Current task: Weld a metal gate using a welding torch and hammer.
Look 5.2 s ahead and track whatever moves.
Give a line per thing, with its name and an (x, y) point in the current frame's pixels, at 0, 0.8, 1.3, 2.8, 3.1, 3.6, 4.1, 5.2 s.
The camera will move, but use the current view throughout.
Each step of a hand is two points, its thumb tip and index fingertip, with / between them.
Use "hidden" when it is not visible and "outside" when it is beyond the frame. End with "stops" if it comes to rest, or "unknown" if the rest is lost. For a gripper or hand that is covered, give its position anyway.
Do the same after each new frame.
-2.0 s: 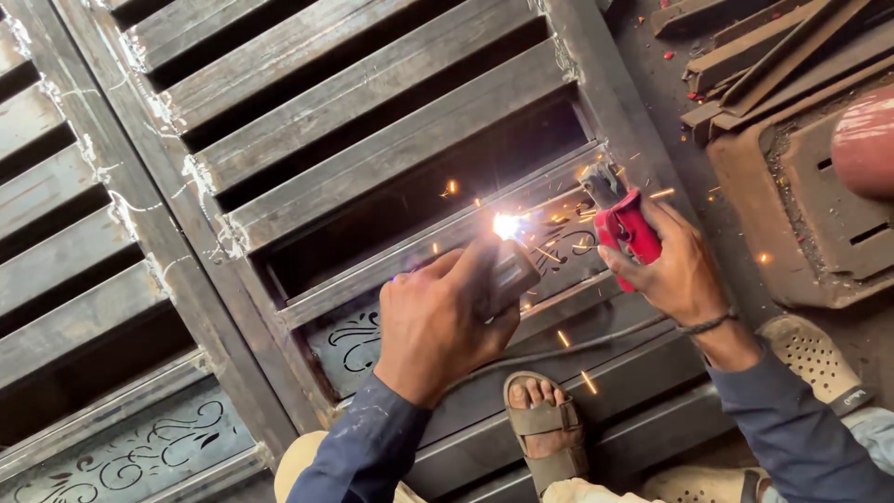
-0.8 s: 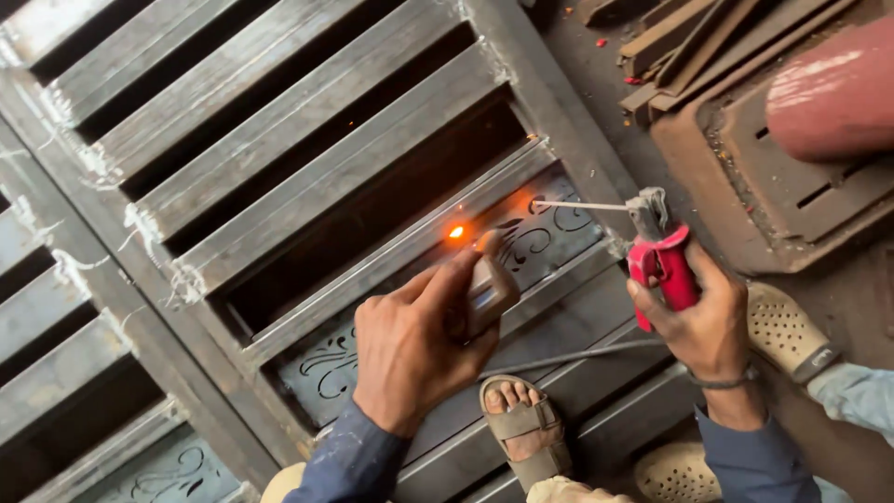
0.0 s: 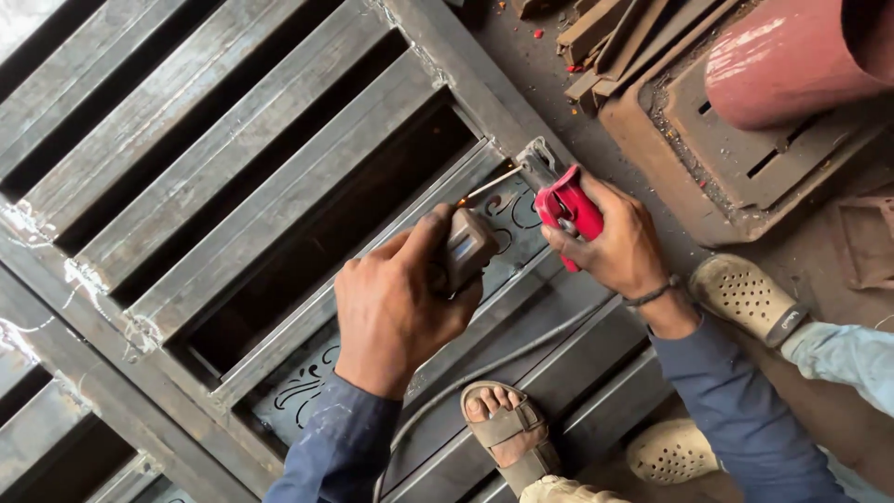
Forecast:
red welding electrode holder with rod: (563, 204) (581, 217) (567, 198) (567, 195) stops
left hand: (470, 282)/(449, 206) (464, 284)/(441, 215) (468, 282)/(447, 224) (474, 282)/(450, 228) (474, 285)/(452, 225) (475, 278)/(455, 233) (477, 287)/(454, 221) (473, 281)/(451, 226)
right hand: (542, 229)/(561, 178) (559, 253)/(592, 168) (550, 231)/(579, 156) (547, 229)/(574, 156) stops

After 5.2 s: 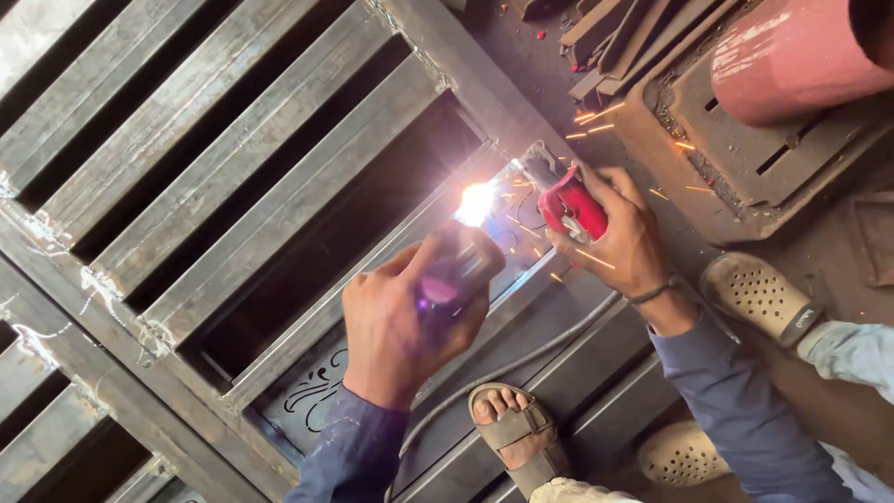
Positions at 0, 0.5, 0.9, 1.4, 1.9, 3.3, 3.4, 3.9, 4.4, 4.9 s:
red welding electrode holder with rod: (567, 201) (617, 286) (592, 297) (586, 295) (582, 297) (586, 297) (586, 297) (589, 297) (707, 319) (725, 318)
hammer with wooden handle: (471, 256) (479, 251) (484, 240) (494, 235) (492, 236) (500, 236) (501, 235) (500, 243) (610, 250) (625, 228)
left hand: (481, 290)/(459, 235) (487, 288)/(462, 225) (491, 268)/(468, 202) (503, 265)/(483, 211) (484, 273)/(477, 200) (494, 276)/(478, 202) (501, 275)/(480, 204) (480, 277)/(491, 205) (567, 336)/(592, 183) (607, 263)/(629, 185)
right hand: (553, 234)/(578, 161) (607, 313)/(640, 258) (603, 316)/(604, 279) (586, 317)/(581, 274) (590, 319)/(581, 278) (592, 317)/(581, 275) (589, 319)/(583, 275) (590, 319)/(585, 276) (655, 327)/(731, 293) (672, 333)/(744, 288)

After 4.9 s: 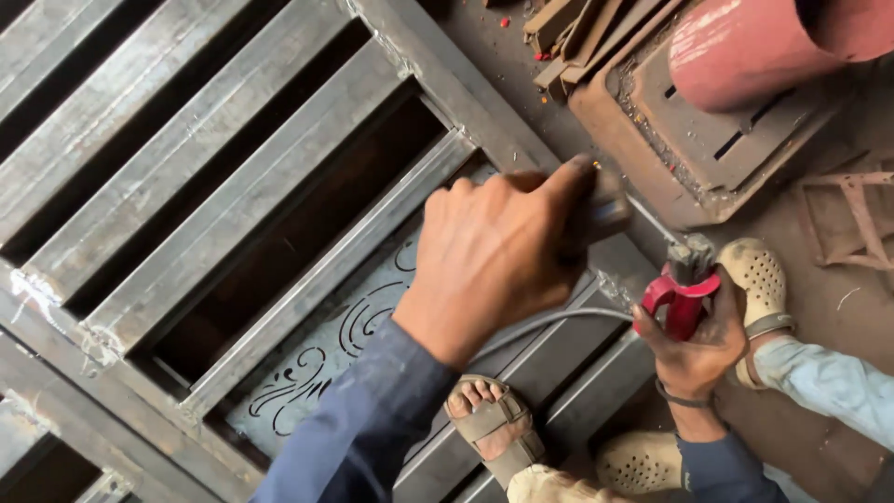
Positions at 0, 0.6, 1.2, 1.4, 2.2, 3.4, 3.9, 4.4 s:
red welding electrode holder with rod: (683, 289) (683, 288) (689, 282) (692, 279) (686, 282) (475, 367) (388, 438) (479, 461)
hammer with wooden handle: (584, 203) (568, 220) (556, 211) (548, 210) (507, 267) outside outside outside
left hand: (567, 239)/(586, 158) (578, 264)/(591, 177) (573, 262)/(581, 157) (550, 257)/(544, 152) (528, 308)/(514, 225) outside unknown
right hand: (634, 308)/(699, 259) (641, 307)/(711, 258) (650, 303)/(704, 259) (654, 301)/(707, 260) (651, 304)/(708, 255) (505, 349)/(488, 312) (430, 441)/(412, 371) (493, 471)/(475, 382)

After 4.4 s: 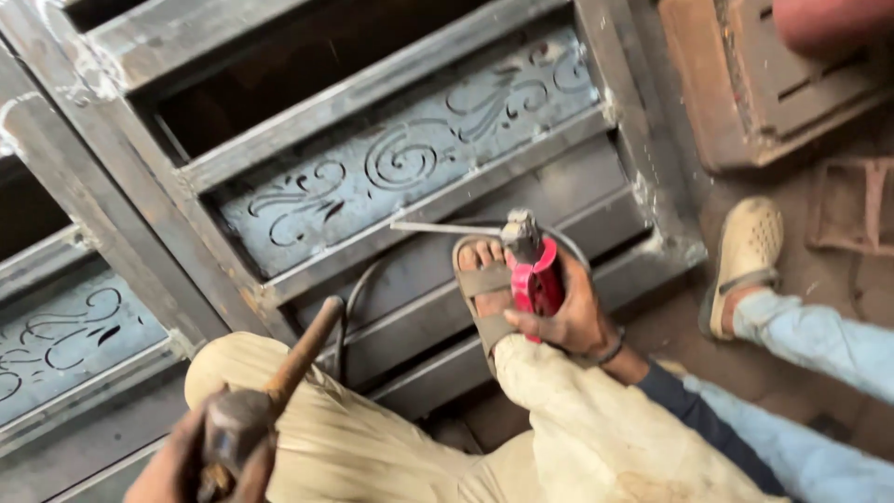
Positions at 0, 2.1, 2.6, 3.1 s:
red welding electrode holder with rod: (532, 277) hidden (666, 164) (666, 164)
hammer with wooden handle: (279, 383) (126, 276) (211, 289) (214, 293)
left hand: (268, 435)/(215, 392) (159, 342)/(61, 341) (296, 347)/(282, 332) (308, 339)/(288, 323)

